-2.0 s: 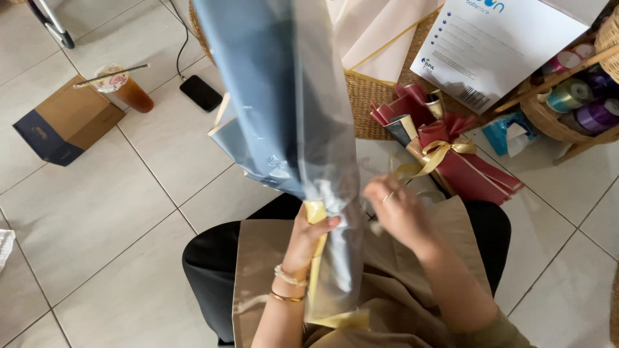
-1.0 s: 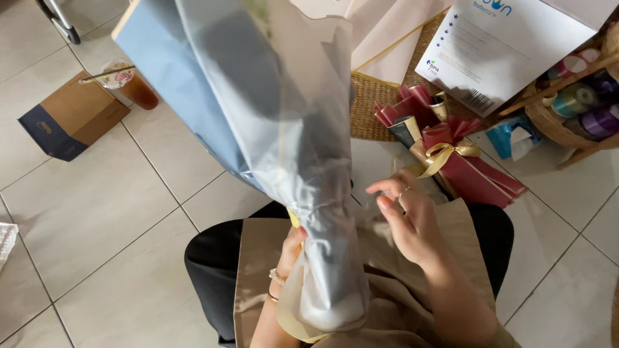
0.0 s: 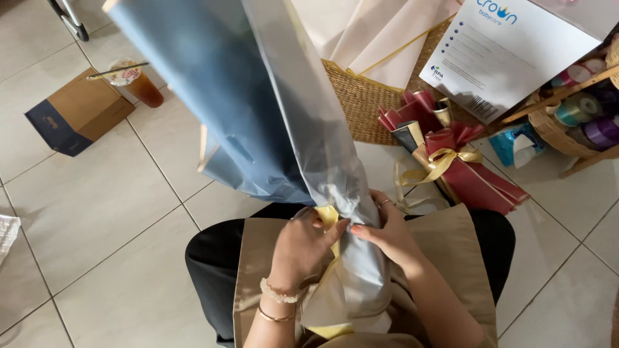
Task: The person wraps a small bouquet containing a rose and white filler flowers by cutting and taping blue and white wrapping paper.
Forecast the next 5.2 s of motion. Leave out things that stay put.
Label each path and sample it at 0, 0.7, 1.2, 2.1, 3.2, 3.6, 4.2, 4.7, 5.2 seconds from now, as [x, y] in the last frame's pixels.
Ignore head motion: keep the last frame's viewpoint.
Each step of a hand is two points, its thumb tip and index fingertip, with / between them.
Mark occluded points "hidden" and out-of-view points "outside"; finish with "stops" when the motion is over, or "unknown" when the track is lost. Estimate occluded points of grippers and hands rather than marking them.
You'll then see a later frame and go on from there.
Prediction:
rose bouquet in blue wrapping: [295, 140] [318, 142] [323, 142] [330, 147] [322, 149] [322, 148] [346, 144] [364, 134] [357, 139]
white wrapping sheet with gold edge: [331, 280] [338, 279] [342, 286] [346, 288] [345, 289] [346, 281] [333, 258] [341, 262] [342, 272]
left hand: [354, 224]/[327, 228] [336, 203]/[335, 196] [353, 202]/[352, 198] [355, 205]/[356, 191] [333, 197]/[341, 188] [354, 198]/[351, 199] [305, 181]/[308, 181] [270, 192]/[274, 199] [239, 202]/[225, 200]
right hand: [351, 230]/[358, 193] [349, 221]/[366, 197] [355, 221]/[373, 202] [359, 210]/[377, 206] [349, 205]/[372, 202] [349, 204]/[374, 202] [362, 199]/[373, 199] [391, 195]/[366, 191] [388, 199]/[365, 199]

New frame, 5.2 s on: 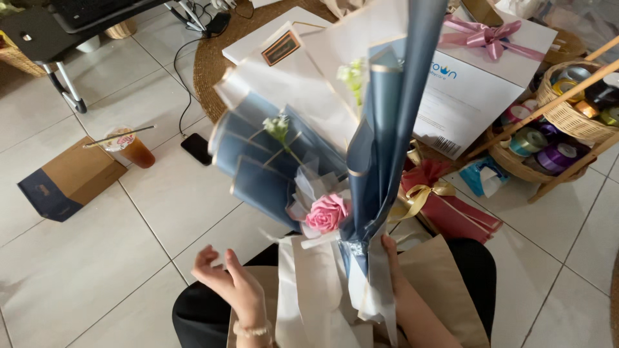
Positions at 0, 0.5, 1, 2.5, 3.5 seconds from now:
rose bouquet in blue wrapping: [334, 184] [250, 184] [184, 196] [321, 164] [347, 160]
left hand: [224, 253]/[212, 252] [324, 254]/[323, 240] [259, 256]/[260, 238] [322, 251]/[321, 228] [277, 222]/[260, 213]
right hand: [368, 238]/[347, 239] [354, 245]/[329, 244] [368, 210]/[367, 205] [338, 242]/[344, 206] [376, 236]/[368, 222]

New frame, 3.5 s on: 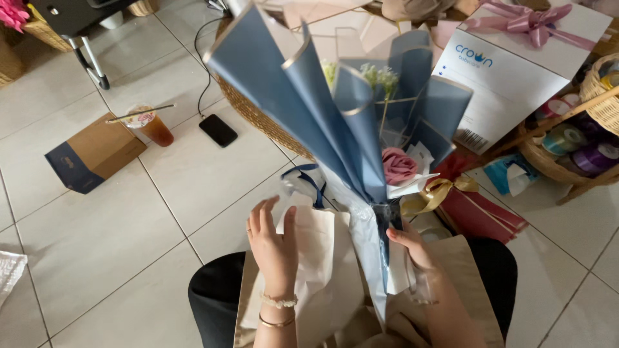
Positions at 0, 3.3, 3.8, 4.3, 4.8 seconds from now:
rose bouquet in blue wrapping: [368, 150] [472, 175] [453, 176] [441, 170] [387, 162]
white wrapping sheet with gold edge: [314, 266] [357, 229] [332, 232] stops
left hand: [294, 208]/[277, 198] [348, 223]/[343, 192] [299, 221]/[273, 198] [260, 227]/[257, 207] [365, 241]/[346, 209]
right hand: [392, 229]/[385, 215] [487, 311]/[482, 270] [478, 284]/[467, 264] [456, 261]/[446, 251] [386, 252]/[382, 235]

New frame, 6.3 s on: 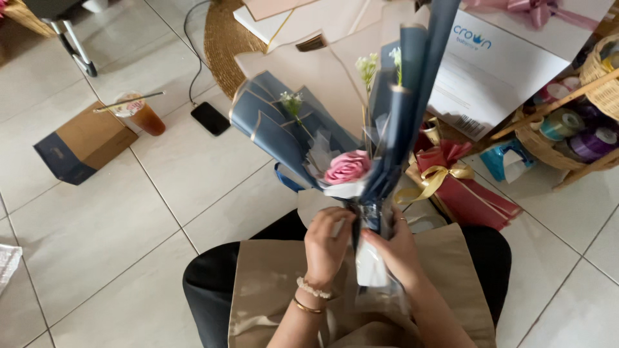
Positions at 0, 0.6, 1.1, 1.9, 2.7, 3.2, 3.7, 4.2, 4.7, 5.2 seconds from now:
rose bouquet in blue wrapping: [353, 150] [364, 134] [369, 131] [340, 147] [338, 153] [329, 155] [340, 151] [342, 150] [351, 151] [343, 155]
left hand: [347, 214]/[345, 211] [345, 223]/[331, 207] [332, 227]/[325, 211] [325, 223]/[321, 217] [316, 214]/[313, 211] [318, 218]/[319, 222] [324, 218]/[322, 212] [329, 225]/[330, 218] [337, 225]/[333, 217] [323, 229]/[329, 225]
right hand: [355, 233]/[385, 207] [398, 224]/[380, 230] [399, 218]/[355, 227] [364, 234]/[358, 215] [355, 235]/[355, 216] [350, 242]/[350, 224] [360, 234]/[360, 223] [364, 235]/[361, 221] [368, 231]/[365, 219] [359, 237]/[358, 233]

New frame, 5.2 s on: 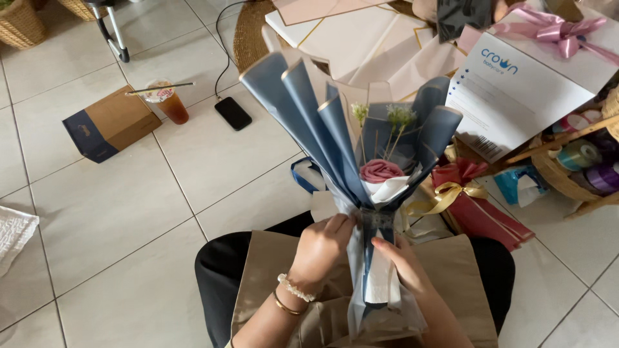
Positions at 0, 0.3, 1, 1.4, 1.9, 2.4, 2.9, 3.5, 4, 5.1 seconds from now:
rose bouquet in blue wrapping: [368, 159] [369, 165] [349, 183] [366, 161] [363, 162] [370, 166] [369, 165] [369, 173] [360, 174] [384, 155]
left hand: [343, 228]/[350, 225] [348, 222]/[344, 227] [300, 211]/[299, 209] [348, 228]/[343, 218] [342, 225]/[337, 219] [337, 236]/[338, 225] [335, 229]/[334, 226] [308, 231]/[315, 223] [321, 232]/[326, 231] [327, 218]/[324, 217]
right hand: [375, 240]/[373, 237] [372, 243]/[369, 236] [367, 265]/[362, 261] [383, 242]/[377, 242] [368, 253]/[364, 245] [391, 262]/[382, 258] [376, 256]/[365, 243] [385, 271]/[376, 254] [373, 273]/[369, 269] [378, 234]/[393, 230]

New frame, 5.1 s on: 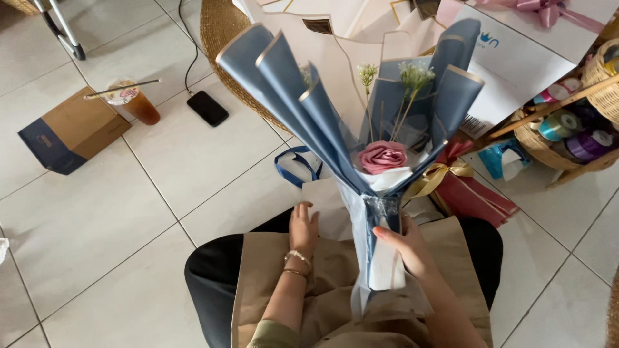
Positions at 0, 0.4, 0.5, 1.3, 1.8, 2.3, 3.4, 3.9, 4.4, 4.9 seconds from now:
rose bouquet in blue wrapping: [368, 145] [348, 149] [346, 149] [325, 161] [328, 141] [319, 131] [344, 123] [362, 143] [392, 160] [409, 141]
left hand: [315, 211]/[312, 210] [312, 209]/[312, 220] [320, 208]/[318, 207] [334, 224]/[332, 210] [345, 204]/[339, 197] [333, 200]/[338, 197] [350, 223]/[335, 209] [347, 220]/[342, 226] [373, 234]/[363, 238] [384, 239]/[378, 226]
right hand: [367, 229]/[382, 221] [357, 229]/[367, 219] [351, 231]/[361, 218] [338, 228]/[348, 206] [348, 215]/[364, 182] [353, 214]/[354, 188] [386, 221]/[380, 218] [377, 242]/[388, 200] [391, 253]/[410, 225] [402, 239]/[395, 221]

